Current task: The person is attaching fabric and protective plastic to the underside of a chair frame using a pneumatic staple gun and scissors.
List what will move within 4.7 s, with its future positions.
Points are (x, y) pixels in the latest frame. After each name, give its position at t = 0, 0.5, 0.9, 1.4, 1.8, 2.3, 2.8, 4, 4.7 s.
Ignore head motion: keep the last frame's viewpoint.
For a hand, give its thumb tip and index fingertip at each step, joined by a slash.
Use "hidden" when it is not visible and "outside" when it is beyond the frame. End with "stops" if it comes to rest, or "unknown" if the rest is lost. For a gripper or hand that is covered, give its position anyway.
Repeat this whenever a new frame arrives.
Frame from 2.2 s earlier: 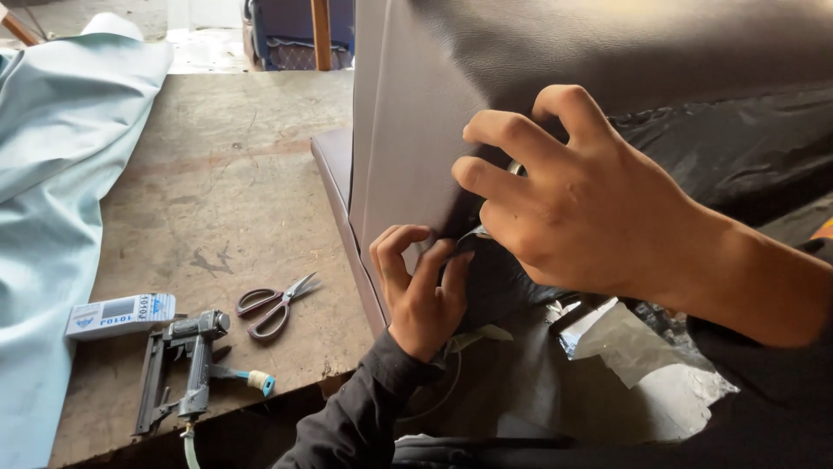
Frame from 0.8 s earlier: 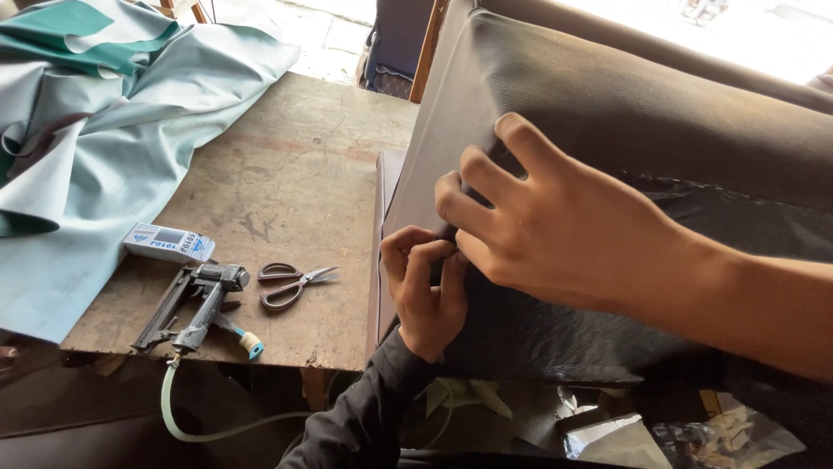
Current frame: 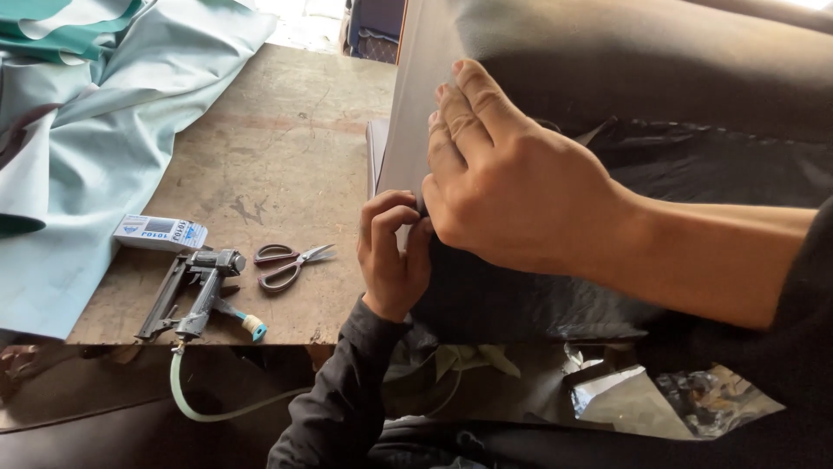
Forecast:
pneumatic staple gun: (199, 287) (199, 287) (208, 273) (189, 244) (367, 304) (423, 303) (435, 326) (391, 352) (368, 360)
left hand: (420, 218)/(414, 220) (270, 260)/(259, 260) (243, 289)/(208, 262) (215, 259)/(201, 254) (347, 355)/(354, 265) (382, 332)/(398, 253) (400, 356)/(400, 280) (390, 404)/(372, 324) (360, 396)/(360, 336)
right hand: (433, 173)/(450, 144) (442, 158)/(441, 121) (469, 138)/(495, 152) (447, 168)/(452, 148) (475, 137)/(478, 188) (433, 157)/(439, 155) (436, 148)/(434, 141) (463, 143)/(481, 166) (556, 173)/(594, 132)

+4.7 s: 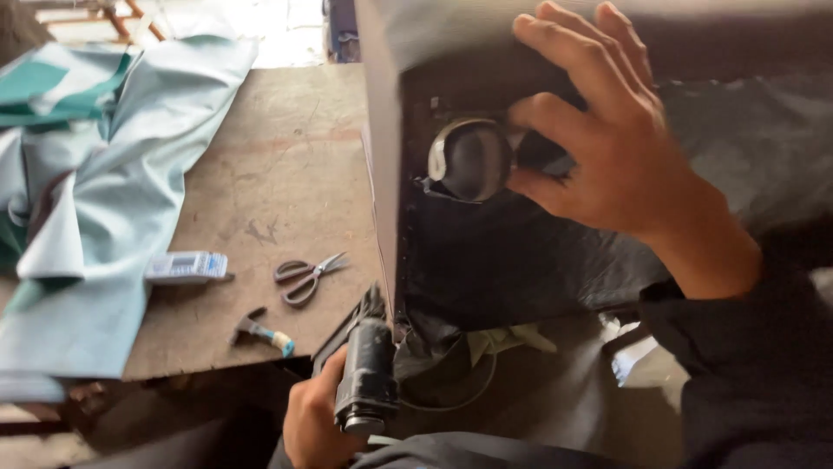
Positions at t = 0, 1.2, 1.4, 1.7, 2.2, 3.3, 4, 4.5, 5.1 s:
pneumatic staple gun: (362, 365) (240, 317) (215, 306) (218, 287) (226, 290) stops
brown-handled scissors: (308, 276) (308, 276) (308, 276) (308, 276) (313, 277) (270, 259) (322, 313) (344, 258) (311, 222)
ball caster wheel: (469, 159) (540, 180) (521, 210) (494, 214) (455, 185) (449, 197) stops
black fabric flap with pale backing: (531, 146) hidden hidden hidden (509, 148) (525, 166) (502, 176) (500, 181) (522, 167)
left hand: (364, 398)/(358, 343) (263, 344)/(247, 332) (243, 327)/(223, 314) (260, 308)/(234, 288) (306, 295)/(301, 280) (295, 277)/(273, 262) (337, 329)/(302, 312) (328, 272)/(313, 256) (258, 187)/(283, 206)
right hand: (498, 168)/(524, 125) (570, 148)/(528, 157) (525, 255)/(519, 184) (465, 234)/(515, 194) (434, 227)/(477, 182) (450, 224)/(451, 221) (505, 239)/(481, 172) (495, 225)/(476, 205) (478, 221)/(494, 217)

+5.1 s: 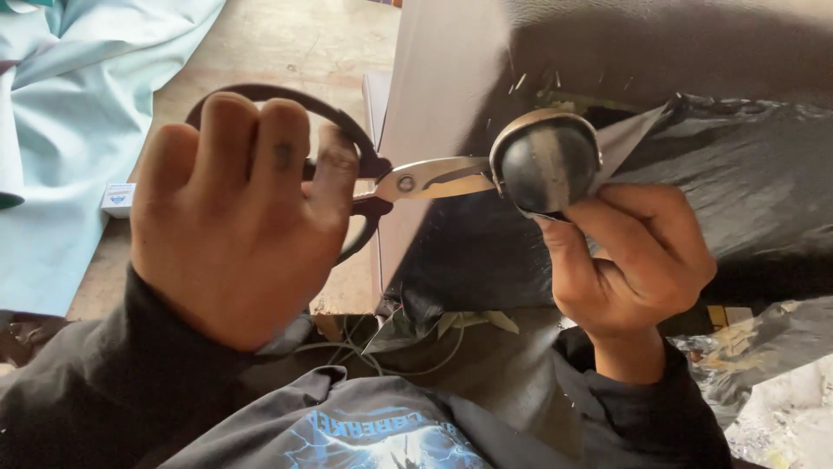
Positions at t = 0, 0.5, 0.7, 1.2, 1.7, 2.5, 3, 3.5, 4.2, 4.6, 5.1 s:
pneumatic staple gun: (200, 232) (200, 232) (200, 232) (200, 232) (200, 232) (200, 232) (200, 232) (200, 232) (196, 226) (176, 212) (396, 312)
brown-handled scissors: (371, 186) (411, 198) (430, 205) (431, 219) (389, 225) (274, 295) (294, 280) (303, 274) (300, 282) stops
ball caster wheel: (545, 162) (545, 162) (545, 162) (545, 162) (545, 162) (545, 162) (502, 176) (514, 139) (508, 148) (519, 176) (500, 179)
black fabric flap with pale backing: (618, 154) (582, 167) (585, 166) (589, 170) (622, 94) (629, 156) (594, 150) (603, 135) (601, 124) (600, 119) (585, 140)
left hand: (291, 126)/(318, 156) (273, 171)/(335, 181) (280, 194)/(342, 198) (301, 170)/(332, 194) (288, 208)/(288, 190) (273, 307)/(255, 302) (310, 297)/(297, 303) (306, 290)/(298, 279) (207, 272)/(181, 246) (208, 237)/(189, 233) (413, 353)/(426, 341)
right hand: (547, 209)/(562, 206) (558, 221)/(554, 208) (558, 212)/(552, 207) (572, 227)/(570, 214) (593, 81)/(631, 80) (640, 186)/(660, 189) (488, 204)/(555, 139) (488, 167)/(615, 141) (486, 201)/(480, 131) (543, 140)/(508, 122) (548, 144)/(499, 121)

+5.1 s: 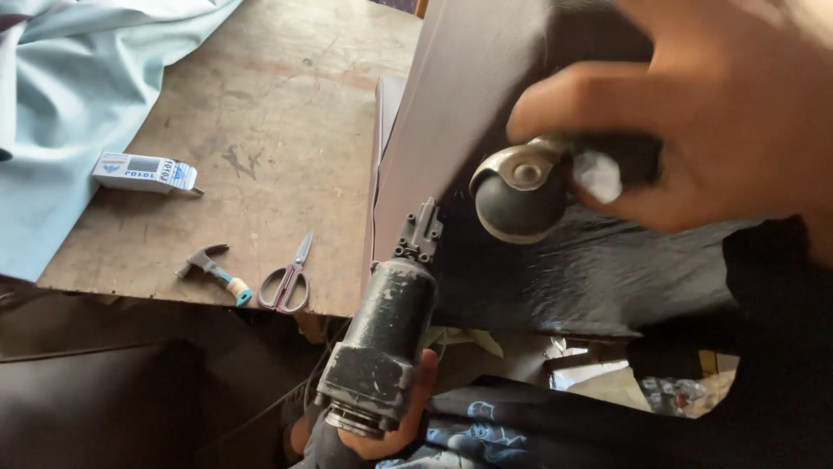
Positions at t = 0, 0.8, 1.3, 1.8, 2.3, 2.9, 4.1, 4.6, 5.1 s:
pneumatic staple gun: (387, 326) (458, 329) (467, 312) (473, 322) (461, 331) (454, 320) (437, 311) (436, 349) (449, 312)
ball caster wheel: (519, 194) (587, 148) (589, 199) (593, 184) (548, 210) (546, 208) (565, 192) (566, 194) (574, 197)
black fabric flap with pale backing: (612, 163) (644, 207) (574, 253) stops
left hand: (399, 371)/(414, 359) (480, 361)/(455, 322) (497, 347)/(462, 295) (488, 362)/(469, 328) (461, 370)/(456, 324) (471, 360)/(451, 299) (449, 343)/(401, 274) (416, 366)/(399, 280) (426, 362)/(391, 257)
right hand: (570, 164)/(524, 134) (522, 179)/(515, 157) (544, 283)/(515, 206) (584, 227)/(553, 170) (586, 223)/(564, 150) (559, 241)/(555, 201) (563, 227)/(545, 199) (571, 227)/(550, 202) (579, 232)/(551, 208)

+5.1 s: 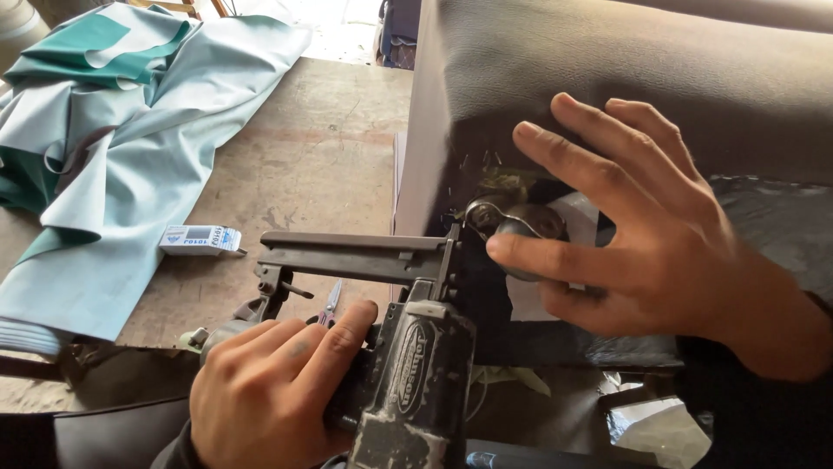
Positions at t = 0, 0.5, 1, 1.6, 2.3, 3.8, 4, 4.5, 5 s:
pneumatic staple gun: (401, 345) (396, 329) (395, 340) (387, 345) (449, 343) (438, 358) (386, 411) (214, 316) (302, 274)
ball caster wheel: (523, 237) (524, 231) (523, 237) (522, 238) (506, 233) (488, 241) stops
black fabric flap with pale backing: (547, 280) (547, 280) (547, 280) (547, 280) (547, 280) (540, 247) (534, 266) (545, 264) (536, 289)
left hand: (402, 391)/(370, 298) (392, 358)/(356, 289) (383, 386)/(360, 295) (379, 380)/(363, 307) (500, 445)/(502, 426) (458, 456)/(460, 454) (420, 406)/(421, 399) (317, 319)/(291, 283) (338, 304)/(316, 279)
right hand: (528, 268)/(498, 249) (529, 276)/(500, 245) (533, 263)/(501, 238) (531, 271)/(503, 240) (519, 286)/(477, 275) (590, 217)/(545, 206) (558, 245)/(559, 206) (562, 230)/(543, 193) (520, 266)/(532, 234)

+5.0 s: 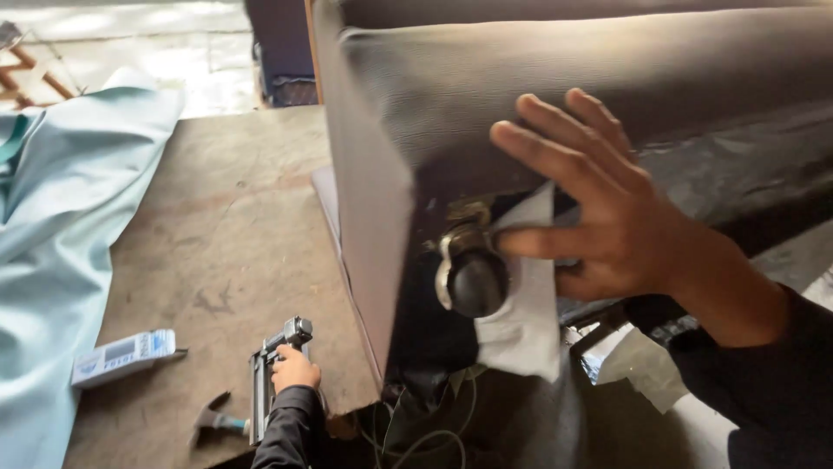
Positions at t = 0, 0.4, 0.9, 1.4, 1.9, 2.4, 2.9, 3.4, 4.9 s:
pneumatic staple gun: (280, 358) (634, 415) (634, 415) (634, 415) (634, 415) (634, 415) (634, 415) (634, 415) hidden
black fabric flap with pale backing: (523, 293) (501, 259) (457, 226) (504, 218) (500, 176) (511, 190) (478, 198) (495, 180) (483, 177)
left hand: (311, 365)/(279, 348) (325, 318)/(309, 303) (509, 241)/(496, 250) (520, 169)/(573, 180) (576, 118)/(536, 108) (553, 248)/(544, 227) (513, 216)/(508, 200) (517, 189)/(507, 197) (494, 193)/(490, 178)
right hand: (508, 280)/(507, 247) (536, 231)/(510, 228) (543, 255)/(532, 195) (549, 209)/(569, 210) (526, 208)/(524, 227) (545, 216)/(571, 194) (500, 201)/(546, 167) (544, 205)/(547, 155) (517, 169)/(550, 166)

